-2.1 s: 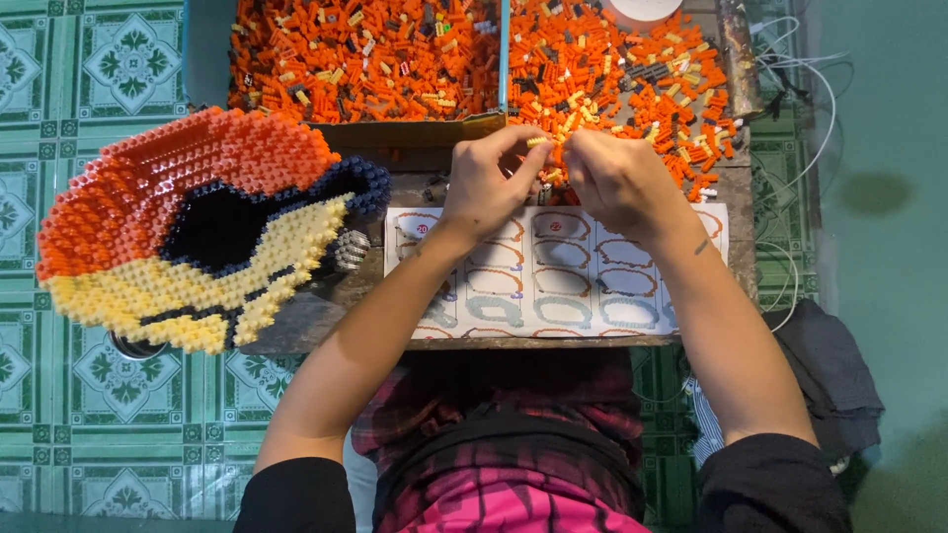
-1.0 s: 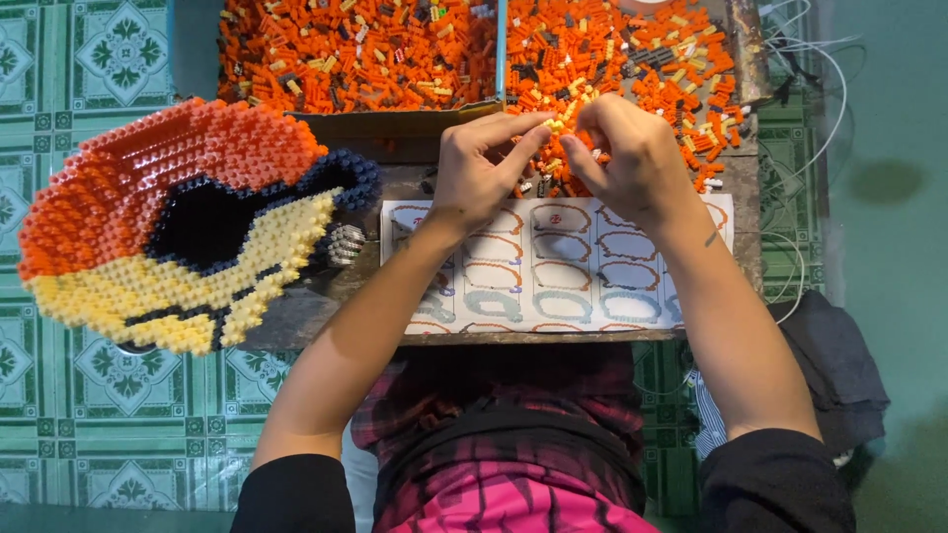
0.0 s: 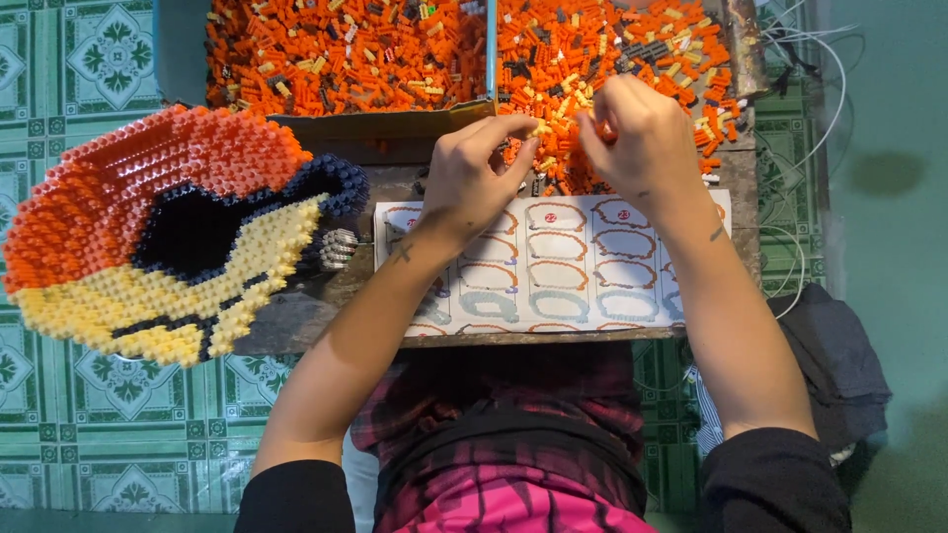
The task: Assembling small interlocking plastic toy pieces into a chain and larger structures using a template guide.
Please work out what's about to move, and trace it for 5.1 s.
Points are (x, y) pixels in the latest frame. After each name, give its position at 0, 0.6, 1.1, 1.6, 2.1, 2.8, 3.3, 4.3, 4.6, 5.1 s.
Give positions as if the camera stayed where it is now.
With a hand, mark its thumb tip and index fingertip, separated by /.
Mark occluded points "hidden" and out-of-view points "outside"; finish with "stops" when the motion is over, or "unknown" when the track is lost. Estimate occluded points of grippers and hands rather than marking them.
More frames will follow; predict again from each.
orange brick chain: hidden hidden hidden (503, 243) (498, 263) (508, 255) (510, 255) (508, 251) (503, 261) (509, 260)
left hand: (531, 144)/(537, 120) (545, 155)/(543, 132) (536, 145)/(542, 128) (493, 261)/(503, 239) (487, 273)/(494, 260) (497, 261)/(503, 255) (500, 257)/(505, 252) (500, 257)/(504, 254) (490, 261)/(492, 260) (495, 260)/(496, 262)
right hand: (586, 112)/(604, 123) (561, 140)/(562, 126) (575, 124)/(572, 116) (593, 118)/(593, 114) (599, 121)/(596, 118) (530, 252)/(522, 253) (522, 257)/(519, 258) (524, 250)/(519, 251) (575, 186)/(573, 187) (541, 203)/(537, 198)

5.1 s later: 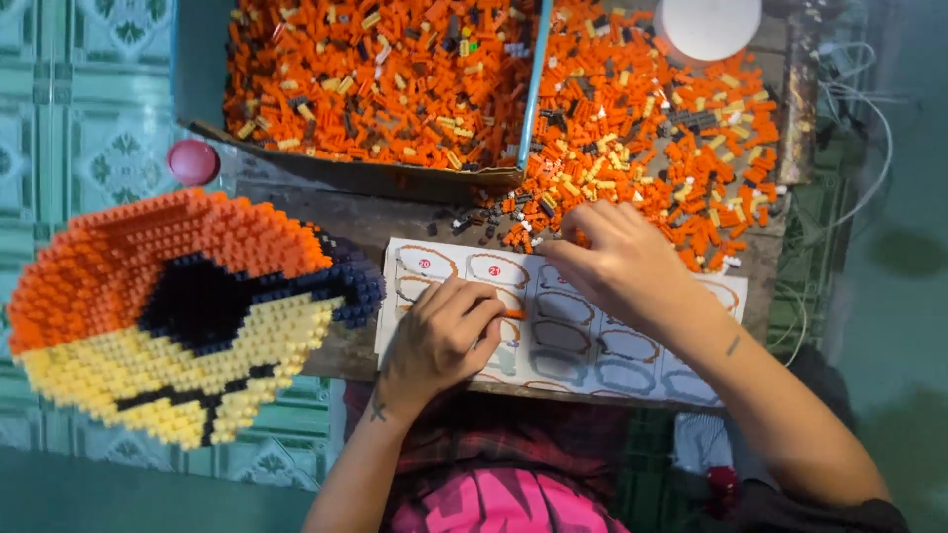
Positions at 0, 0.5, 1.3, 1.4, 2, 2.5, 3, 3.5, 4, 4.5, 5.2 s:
left hand: (498, 311)/(499, 313) (484, 318)/(486, 318) (493, 316)/(499, 314) (494, 317)/(500, 315) (497, 319)/(503, 316) (496, 319)/(502, 316) (496, 320)/(503, 315) (492, 314)/(501, 313) (502, 321)/(508, 304) (499, 330)/(506, 308) (500, 333)/(504, 310)
right hand: (556, 254)/(553, 249) (541, 232)/(544, 250) (555, 326)/(541, 318) (553, 326)/(538, 318) (527, 328)/(520, 327) (528, 327)/(518, 324) (522, 325)/(513, 322) (524, 323)/(510, 323) (563, 290)/(557, 292) (581, 226)/(578, 216) (550, 338)/(543, 319)

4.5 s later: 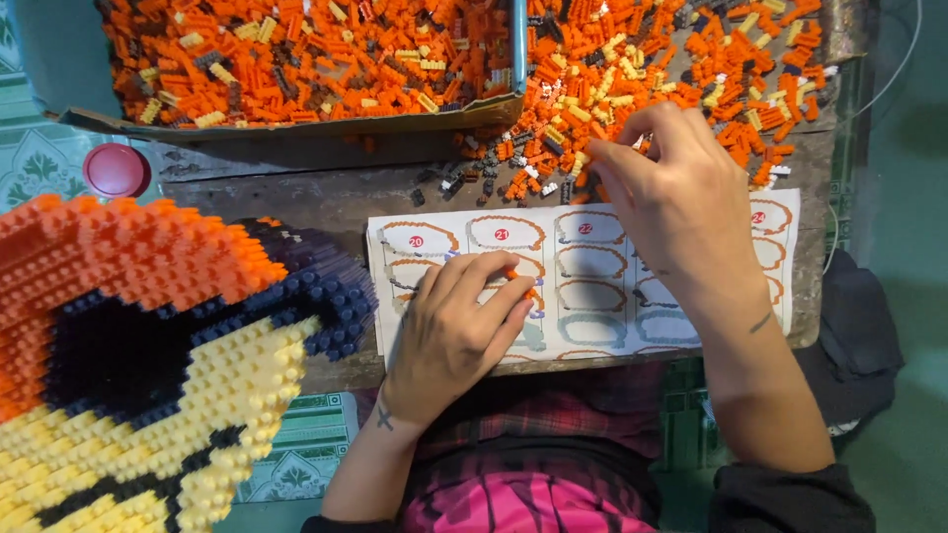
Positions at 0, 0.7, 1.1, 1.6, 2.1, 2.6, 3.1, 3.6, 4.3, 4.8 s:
small orange brick: hidden (565, 281) (549, 299) (539, 303) (540, 304) hidden hidden hidden hidden hidden
right hand: (602, 159)/(598, 148) (584, 299)/(573, 280) (560, 313)/(554, 300) (548, 321)/(546, 306) (549, 321)/(545, 309) (547, 322)/(541, 306) (544, 326)/(535, 302) (541, 329)/(535, 304) (615, 195)/(615, 187) (613, 155)/(619, 150)

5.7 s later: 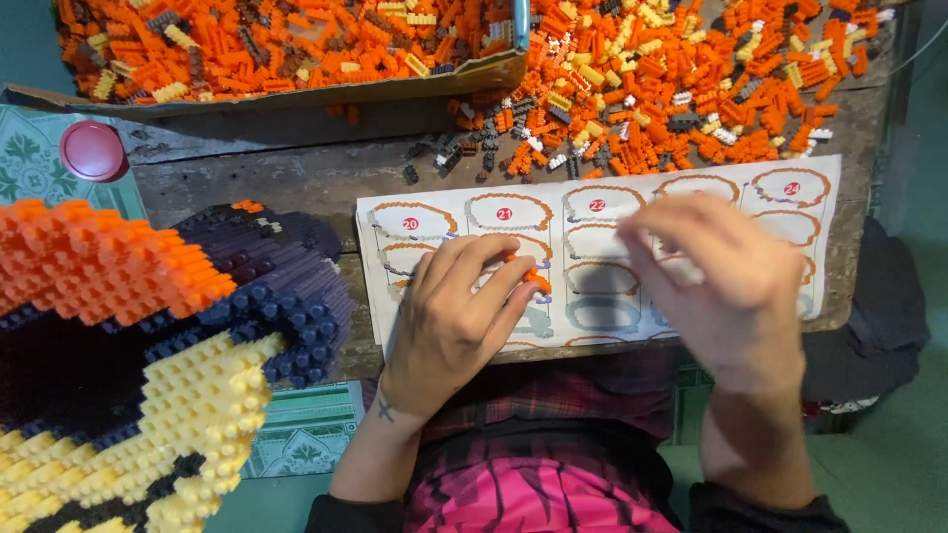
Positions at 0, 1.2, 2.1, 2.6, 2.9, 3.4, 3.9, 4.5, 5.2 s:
orange brick chain: (533, 277) (542, 278) (542, 279) (543, 279) (528, 266) (523, 257) (515, 252) (527, 262) (535, 274)
right hand: (633, 243)/(631, 220) (573, 299)/(569, 289) (566, 299)/(568, 293) (564, 306)/(560, 284) (557, 318)/(550, 288) (611, 153)/(604, 129) (597, 71)/(596, 64) (612, 303)/(605, 278) (570, 300)/(564, 280)

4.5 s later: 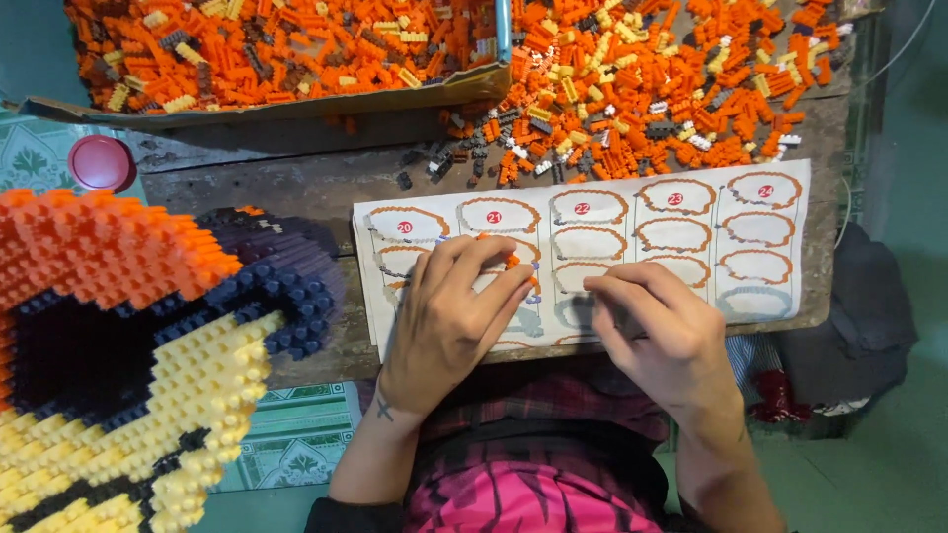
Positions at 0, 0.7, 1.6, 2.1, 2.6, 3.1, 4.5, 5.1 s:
small orange brick: hidden hidden hidden hidden hidden hidden (566, 286) (542, 295)
right hand: (601, 306)/(592, 281) (560, 303)/(552, 283) (555, 304)/(547, 281) (554, 303)/(547, 280) (553, 308)/(539, 281) (654, 148)/(654, 140) (588, 307)/(573, 284) (559, 318)/(549, 299)

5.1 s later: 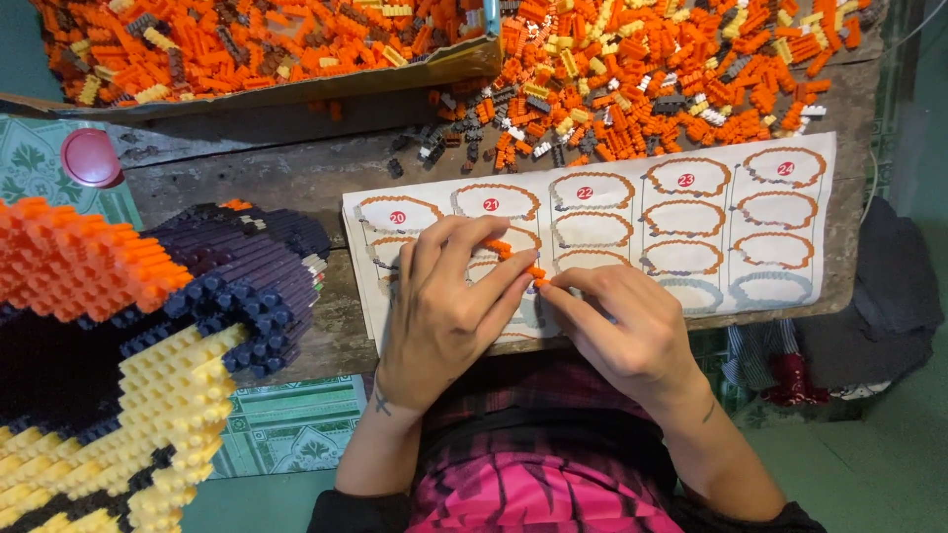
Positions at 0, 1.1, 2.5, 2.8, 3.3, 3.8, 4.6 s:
right hand: (559, 306)/(548, 287) (553, 301)/(548, 282) (565, 298)/(547, 265) (555, 161)/(528, 137) (540, 134)/(542, 131) (614, 228)/(613, 213) (618, 259)/(612, 245)

